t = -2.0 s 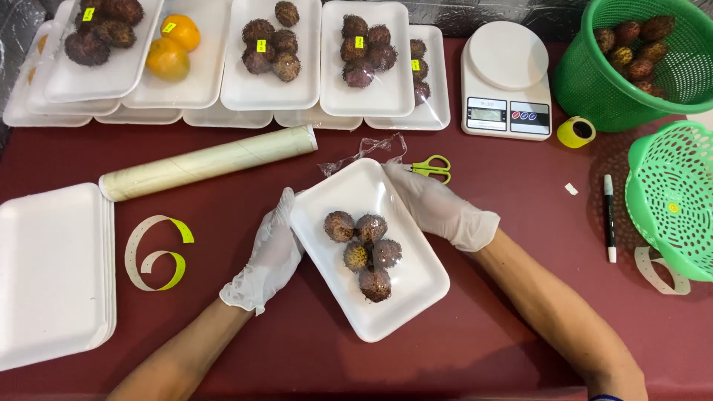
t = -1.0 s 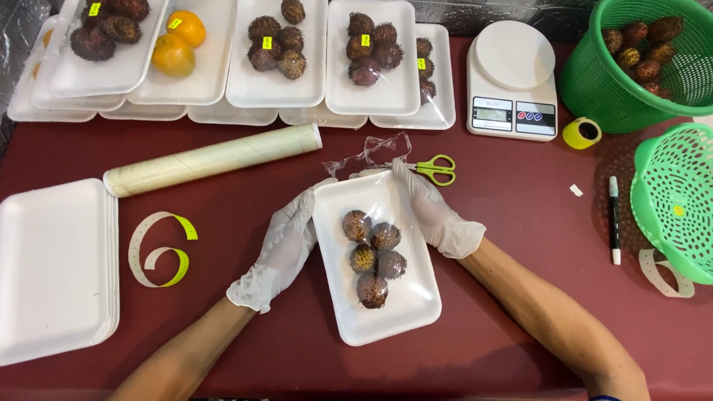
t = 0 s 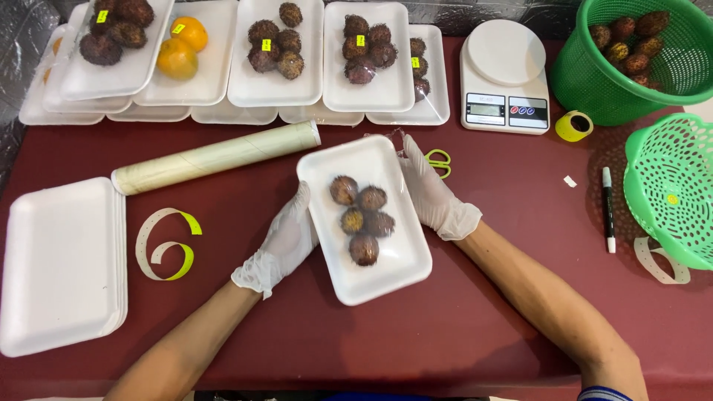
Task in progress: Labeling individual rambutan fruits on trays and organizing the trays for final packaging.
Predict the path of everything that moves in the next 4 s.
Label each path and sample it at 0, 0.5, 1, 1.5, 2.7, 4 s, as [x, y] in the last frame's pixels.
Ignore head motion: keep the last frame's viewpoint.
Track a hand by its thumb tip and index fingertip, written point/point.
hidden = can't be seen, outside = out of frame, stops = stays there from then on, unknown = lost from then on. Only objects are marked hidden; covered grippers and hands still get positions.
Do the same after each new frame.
wrapped white tray of five rambutans: [363, 219] [345, 180] [351, 175] [397, 198] [383, 222] [381, 222]
curled strip of yellow labels: [166, 245] [166, 245] [166, 245] [166, 245] [166, 245] [170, 265]
left hand: [310, 174]/[340, 179] [274, 163]/[309, 158] [278, 164]/[313, 149] [296, 167]/[339, 169] [319, 193]/[311, 227] [214, 202]/[182, 221]
right hand: [401, 131]/[357, 152] [399, 137]/[357, 166] [442, 184]/[386, 178] [483, 196]/[433, 188] [460, 175]/[447, 174] [466, 172]/[457, 158]

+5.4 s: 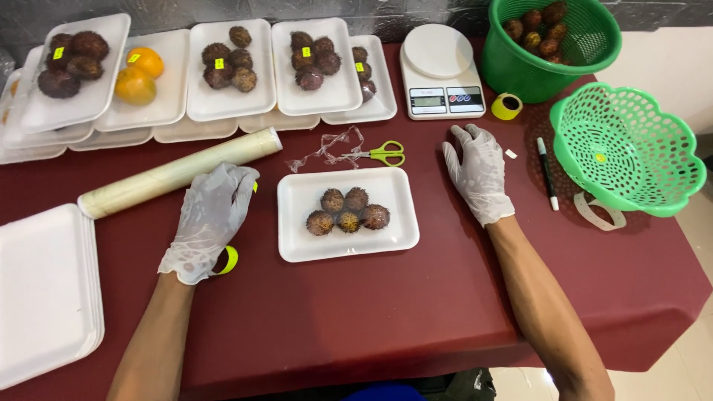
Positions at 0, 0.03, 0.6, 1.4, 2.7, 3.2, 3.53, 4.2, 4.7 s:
curled strip of yellow labels: [227, 256] [226, 256] [245, 223] [249, 238] [242, 208] [244, 210] [250, 212] stops
green-handled scissors: [378, 154] [378, 154] [373, 156] [375, 155] [397, 140] [343, 124] [291, 156] [361, 87] [326, 124]
scrap of clear plastic wrap: [329, 148] [329, 148] [329, 148] [329, 148] [379, 141] [345, 140] [299, 171] [325, 152] [306, 160]
left hand: [252, 177]/[252, 181] [250, 177]/[251, 178] [257, 177]/[257, 160] [254, 181]/[263, 176] [244, 172]/[240, 152] [249, 176]/[257, 163] [268, 182]/[276, 162] [249, 175]/[267, 171] [251, 175]/[268, 172]
right hand: [446, 145]/[453, 130] [442, 146]/[449, 130] [409, 166]/[391, 152] [391, 163]/[385, 148] [416, 164]/[393, 100] [366, 159]/[346, 119] [325, 185]/[280, 119] [366, 103]/[373, 80] [307, 143]/[328, 146]

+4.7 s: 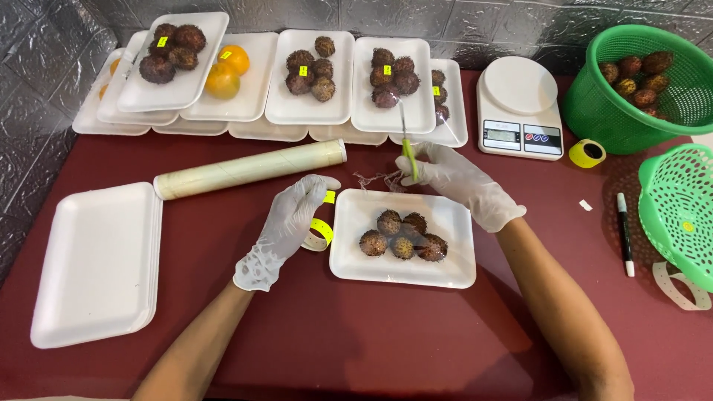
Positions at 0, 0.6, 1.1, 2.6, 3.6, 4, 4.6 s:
curled strip of yellow labels: [319, 227] [319, 224] [316, 196] stops
green-handled scissors: [408, 148] [424, 124] [417, 130] [318, 202] [320, 201] [326, 203] [334, 206]
scrap of clear plastic wrap: [379, 179] [375, 170] [397, 173] stops
left hand: [324, 186]/[337, 185] [313, 185]/[337, 179] [330, 185]/[323, 165] [328, 194]/[311, 164] [328, 195]/[315, 167] [332, 195]/[327, 174] [332, 194]/[332, 181]
right hand: [387, 164]/[399, 167] [399, 135]/[402, 138] [421, 147]/[439, 137] [343, 242]/[337, 206] [343, 242]/[343, 209] [342, 242]/[343, 208] [348, 246]/[347, 216]

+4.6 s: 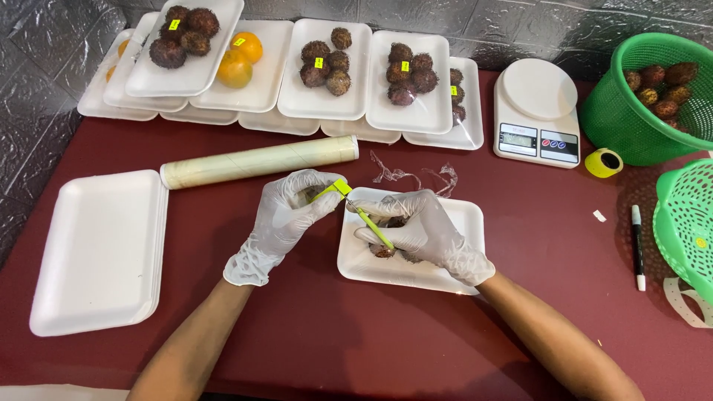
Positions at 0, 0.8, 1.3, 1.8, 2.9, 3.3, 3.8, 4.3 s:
wrapped white tray of five rambutans: [411, 241] [411, 241] [411, 241] [411, 241] [411, 241] [404, 213] [401, 206] [401, 206]
curled strip of yellow labels: [324, 195] [326, 213] [308, 213] [295, 193] [277, 187] [259, 185] [248, 193] [248, 193]
green-handled scissors: [368, 221] [370, 223] [409, 186] [506, 181] [504, 188] stops
small yellow label: hidden hidden [314, 170] [337, 182] [345, 222] [342, 203] [359, 209] [368, 211]
left hand: [343, 194]/[343, 181] [342, 195]/[346, 189] [314, 165]/[313, 166] [342, 175]/[337, 167] [350, 220]/[345, 209] [344, 199]/[342, 189] [353, 206]/[357, 205] [362, 209]/[365, 208]
right hand: [357, 249]/[358, 217] [361, 238]/[357, 210] [412, 201]/[408, 177] [511, 180]/[516, 173] [483, 210]/[470, 198] [460, 172]/[464, 173] [385, 224]/[385, 191] [367, 220]/[374, 205]

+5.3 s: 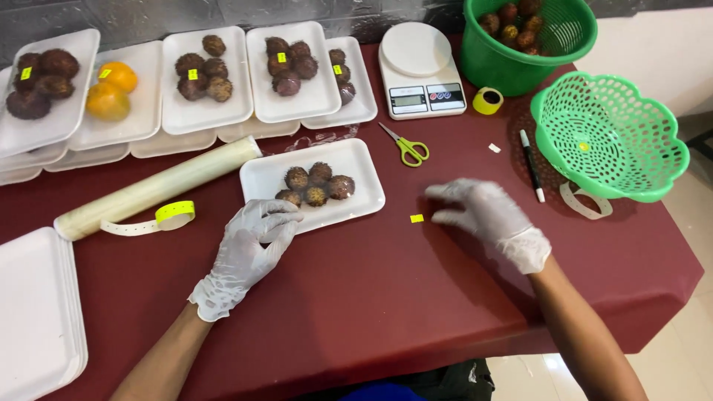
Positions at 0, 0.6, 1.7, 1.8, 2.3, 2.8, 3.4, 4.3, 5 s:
black marker with white ends: [531, 166] [530, 163] [404, 360] [434, 360] [467, 335] [458, 312] [464, 202] [462, 202] [459, 208]
left hand: [298, 222]/[299, 218] [292, 232]/[296, 228] [366, 336]/[343, 323] [355, 315]/[339, 307] [344, 272]/[359, 262] [392, 248]/[400, 216] [397, 251]/[409, 216] stops
right hand: [429, 218]/[424, 191] [529, 165]/[527, 170] [374, 350]/[383, 360] [415, 336]/[420, 368] [454, 339]/[440, 323] [448, 296]/[434, 277] [428, 212]/[427, 210] [429, 211]/[424, 215] [425, 219]/[424, 217]

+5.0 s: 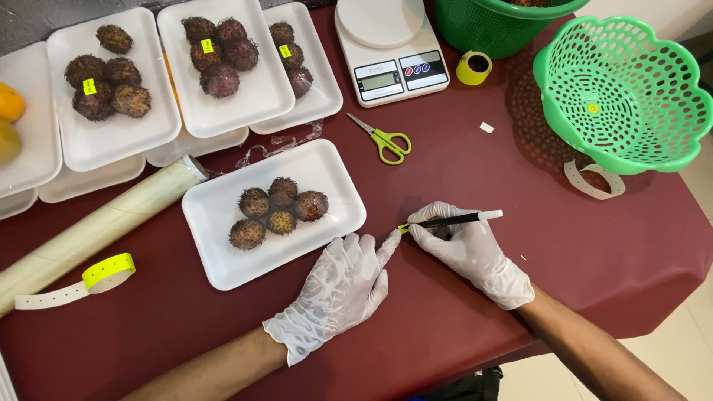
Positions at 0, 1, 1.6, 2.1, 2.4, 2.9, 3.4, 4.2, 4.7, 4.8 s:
black marker with white ends: [455, 219] [457, 219] [460, 216] [460, 216] [462, 214] [471, 212] [455, 232] [446, 248] [465, 176] [455, 178]
left hand: [382, 270]/[399, 227] [381, 269]/[399, 227] [382, 269]/[398, 228] [384, 270]/[398, 228] [382, 270]/[398, 228] [367, 265]/[378, 223] [368, 261]/[378, 230] [394, 268]/[391, 238] [392, 278]/[397, 238] [391, 278]/[397, 238]
right hand: [414, 228]/[413, 225] [419, 228]/[414, 228] [423, 225]/[417, 227] [421, 223]/[417, 226] [423, 222]/[420, 226] [423, 223]/[427, 222] [416, 242]/[413, 231] [415, 273]/[411, 258] [453, 191]/[470, 196] [454, 190]/[476, 171]

